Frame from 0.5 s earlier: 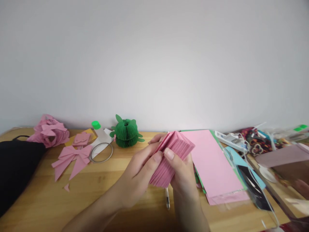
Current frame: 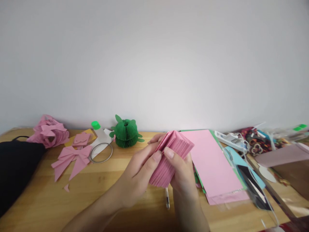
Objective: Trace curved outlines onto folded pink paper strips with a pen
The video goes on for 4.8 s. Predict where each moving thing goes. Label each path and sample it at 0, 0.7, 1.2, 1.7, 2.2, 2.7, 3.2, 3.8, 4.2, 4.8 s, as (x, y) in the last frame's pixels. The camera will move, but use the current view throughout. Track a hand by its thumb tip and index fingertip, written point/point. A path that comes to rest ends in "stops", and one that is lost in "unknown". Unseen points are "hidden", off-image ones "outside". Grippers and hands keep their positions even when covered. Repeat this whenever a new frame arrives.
left hand: (162, 149)/(172, 142) (167, 153)/(175, 137) (166, 153)/(179, 141) (165, 151)/(175, 138) (160, 144)/(175, 147) (170, 154)/(167, 157) (168, 153)/(170, 153) (167, 152)/(172, 153) (169, 155)/(173, 151) (165, 151)/(165, 159)
right hand: (165, 149)/(159, 141) (165, 148)/(160, 141) (164, 149)/(160, 141) (166, 150)/(161, 141) (167, 146)/(162, 137) (167, 141)/(160, 140) (168, 141)/(160, 141) stops

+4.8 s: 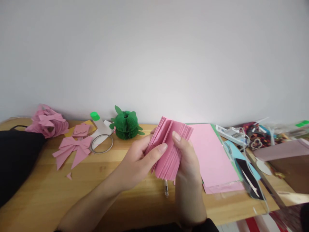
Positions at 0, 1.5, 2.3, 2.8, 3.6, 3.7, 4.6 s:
left hand: (167, 143)/(166, 152) (172, 156)/(170, 159) (171, 154)/(174, 154) (168, 152)/(170, 158) (167, 144)/(173, 146) (171, 149)/(171, 150) (170, 146)/(173, 148)
right hand: (172, 131)/(162, 133) (174, 138)/(163, 136) (177, 140)/(165, 134) (176, 140)/(164, 135) (170, 131)/(162, 132) stops

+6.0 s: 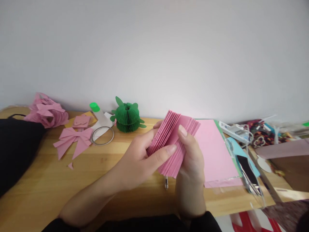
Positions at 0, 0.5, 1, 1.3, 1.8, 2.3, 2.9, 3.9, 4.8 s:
left hand: (175, 143)/(178, 144) (177, 149)/(178, 147) (174, 144)/(177, 145) (168, 137)/(178, 141) (178, 152)/(171, 152) (177, 147)/(178, 145) (176, 146)/(175, 149) (175, 149)/(168, 155) (171, 148)/(167, 155)

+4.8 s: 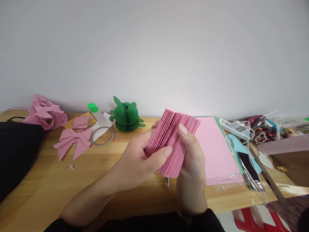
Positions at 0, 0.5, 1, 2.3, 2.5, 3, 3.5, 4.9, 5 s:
left hand: (169, 146)/(165, 154) (174, 149)/(173, 148) (171, 147)/(170, 150) (175, 151)/(174, 145) (173, 151)/(172, 148) (171, 150)/(169, 152) (172, 150)/(171, 149) (173, 150)/(170, 150) (173, 152)/(172, 148)

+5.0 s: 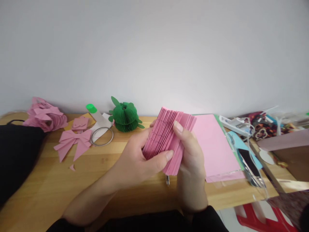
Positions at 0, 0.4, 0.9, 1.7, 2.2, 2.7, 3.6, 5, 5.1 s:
left hand: (171, 150)/(170, 146) (170, 152)/(167, 149) (170, 151)/(166, 148) (175, 153)/(169, 149) (174, 154)/(169, 148) (173, 153)/(168, 147) (167, 149)/(161, 154) (169, 151)/(166, 148) (169, 152)/(166, 147)
right hand: (174, 120)/(164, 124) (173, 120)/(164, 121) (173, 120)/(163, 121) (175, 118)/(162, 121) (174, 119)/(162, 121) (175, 119)/(163, 121) (180, 117)/(165, 121) (174, 119)/(163, 121) (174, 118)/(163, 121)

